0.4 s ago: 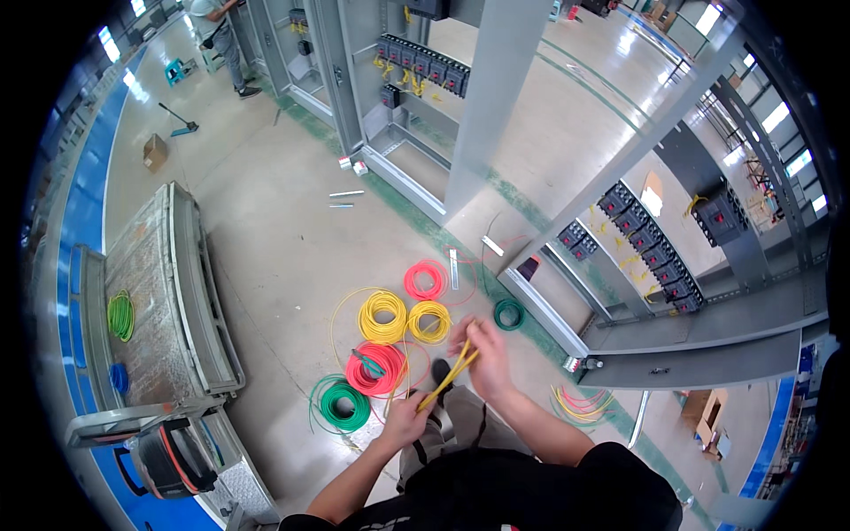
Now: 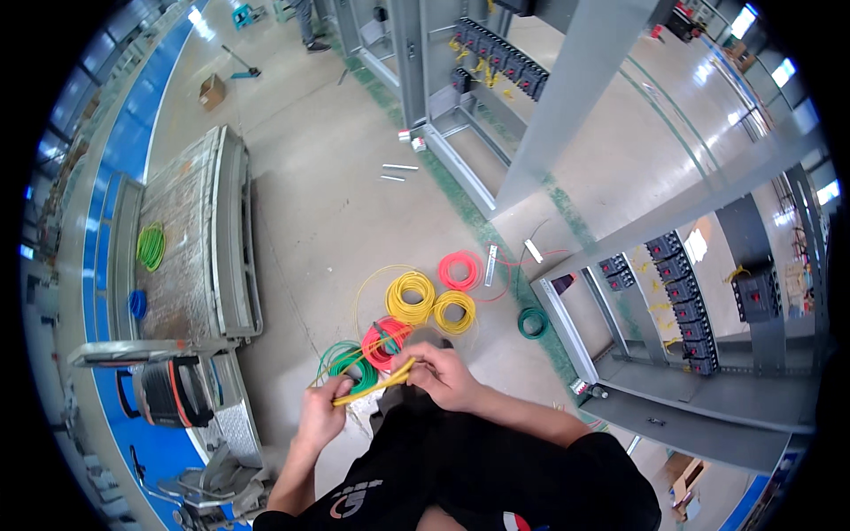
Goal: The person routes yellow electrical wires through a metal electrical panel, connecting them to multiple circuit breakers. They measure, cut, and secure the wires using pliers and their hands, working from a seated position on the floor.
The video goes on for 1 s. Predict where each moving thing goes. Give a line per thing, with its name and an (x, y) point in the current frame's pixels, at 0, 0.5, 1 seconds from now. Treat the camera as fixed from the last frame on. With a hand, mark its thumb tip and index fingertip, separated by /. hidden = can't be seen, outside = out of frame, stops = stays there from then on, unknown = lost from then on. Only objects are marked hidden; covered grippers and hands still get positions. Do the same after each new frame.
bunch of yellow wires: (373, 388) (349, 308) (272, 251)
left hand: (346, 385)/(347, 384) (339, 327)/(339, 325) (278, 256)/(280, 265)
right hand: (407, 375)/(398, 358) (360, 278)/(360, 269) (371, 181)/(376, 183)

